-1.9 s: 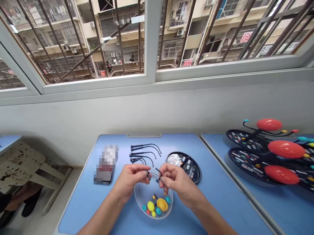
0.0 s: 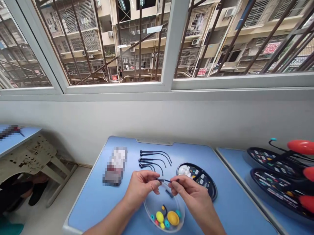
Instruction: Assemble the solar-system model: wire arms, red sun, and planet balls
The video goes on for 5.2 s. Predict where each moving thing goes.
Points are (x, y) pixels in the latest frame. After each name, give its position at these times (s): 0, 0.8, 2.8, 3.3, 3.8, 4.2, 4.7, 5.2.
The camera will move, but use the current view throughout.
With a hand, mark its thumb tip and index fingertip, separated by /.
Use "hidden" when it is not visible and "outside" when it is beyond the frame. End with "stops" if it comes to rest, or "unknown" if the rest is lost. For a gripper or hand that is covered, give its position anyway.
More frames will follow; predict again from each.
short black curved arm: (164, 180) (166, 183) hidden (169, 177) (151, 168) (145, 170) (145, 168) (147, 168)
left hand: (165, 182)/(163, 179) (164, 185)/(163, 183) (103, 138)/(90, 128) (165, 181)/(168, 172) (150, 172)/(154, 169) (139, 172)/(142, 170) (142, 169)/(144, 167) (141, 167)/(144, 165)
right hand: (172, 180)/(171, 183) (171, 183)/(171, 190) unknown

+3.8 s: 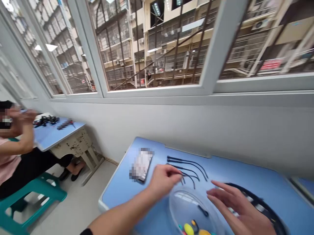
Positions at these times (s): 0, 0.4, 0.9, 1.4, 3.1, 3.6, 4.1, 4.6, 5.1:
short black curved arm: (181, 175) (172, 176) (173, 175) (174, 175) stops
shortest black arm with ring socket: (203, 211) (203, 211) (203, 211) (203, 211) hidden hidden hidden (193, 197) (196, 198)
left hand: (180, 178)/(185, 176) (166, 176)/(169, 175) (169, 174)/(172, 173) (168, 172)/(172, 171) (130, 146)/(133, 141) (195, 228)/(195, 230) (193, 219)/(205, 226) (197, 195)/(197, 190) (198, 198)/(198, 194)
right hand: (210, 196)/(210, 184) (209, 203)/(207, 205) (214, 208)/(209, 211) (215, 207)/(209, 210) unknown

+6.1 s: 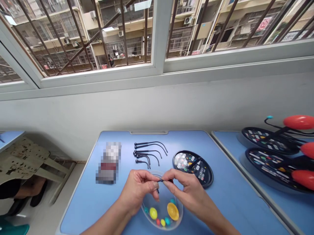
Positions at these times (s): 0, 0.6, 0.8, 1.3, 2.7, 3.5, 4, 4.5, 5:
shortest black arm with ring socket: (158, 182) (156, 177) (157, 178) (156, 180) (158, 187) (158, 175) (160, 179) (160, 185) (162, 188)
left hand: (161, 184)/(160, 182) (156, 174)/(154, 173) (157, 175)/(153, 174) (157, 178)/(157, 172) (165, 187)/(160, 187) (164, 184)/(160, 173) (159, 182)/(160, 177) (156, 184)/(160, 186) (158, 190)/(160, 196)
right hand: (165, 180)/(162, 185) (165, 178)/(163, 180) (164, 179)/(162, 182) (164, 178)/(163, 179) (163, 183)/(159, 188) (164, 182)/(165, 188) (163, 181)/(164, 182) (166, 184)/(169, 193) (168, 183)/(172, 194)

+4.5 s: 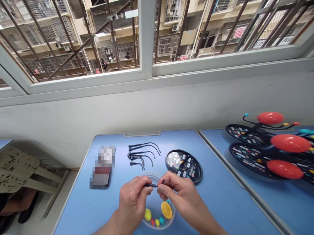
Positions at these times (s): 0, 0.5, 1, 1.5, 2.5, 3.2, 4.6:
shortest black arm with ring socket: (153, 185) (154, 188) (155, 200) (153, 204) (148, 213) (148, 216) (119, 193)
left hand: (148, 185)/(153, 185) (150, 190)/(152, 196) (156, 204)/(155, 208) (144, 219)/(150, 218) (154, 215)/(154, 217) (142, 219)/(148, 219) (113, 196)/(116, 192)
right hand: (158, 183)/(161, 192) (159, 182)/(163, 193) (153, 194)/(161, 199) (181, 215)/outside (160, 216)/(160, 233) (156, 213)/(159, 233) (130, 194)/(119, 175)

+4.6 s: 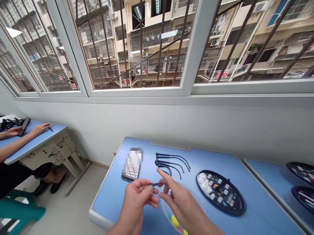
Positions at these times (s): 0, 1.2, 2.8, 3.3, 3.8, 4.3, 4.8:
shortest black arm with ring socket: (156, 185) (162, 172) hidden hidden hidden hidden hidden
longest black curved arm: (174, 156) (174, 156) (192, 162) (211, 184) (238, 216) outside (279, 206)
clear plastic bowl of planet balls: (177, 214) (177, 214) (177, 214) (175, 204) (174, 194) stops
left hand: (155, 184)/(153, 184) (158, 172)/(160, 170) (177, 166)/(180, 168) unknown
right hand: (165, 190)/(156, 172) (209, 232)/(199, 224) unknown

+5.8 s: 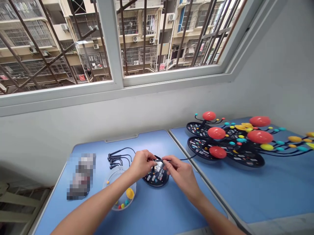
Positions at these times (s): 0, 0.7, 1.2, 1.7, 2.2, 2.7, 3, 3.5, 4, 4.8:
longest black curved arm: (179, 159) (175, 158) (180, 161) (174, 166) (169, 160) (164, 162) (170, 162) stops
long black curved arm: (122, 149) (122, 149) (122, 149) (122, 149) (126, 148) (122, 143) (159, 158) (166, 158) (167, 157) (164, 159)
left hand: (155, 163)/(158, 161) (155, 163)/(158, 161) (154, 165)/(158, 161) (151, 171)/(150, 170) (126, 152)/(128, 151) (112, 150)/(114, 152) (138, 165)/(140, 168) (148, 161)/(151, 160) stops
right hand: (163, 160)/(161, 161) (161, 158)/(157, 161) (159, 160)/(157, 165) (157, 166)/(155, 169) (154, 163)/(153, 168) (158, 163)/(156, 166) (161, 170)/(159, 168) (157, 160)/(154, 158) (160, 159)/(155, 156) (158, 159)/(153, 164)

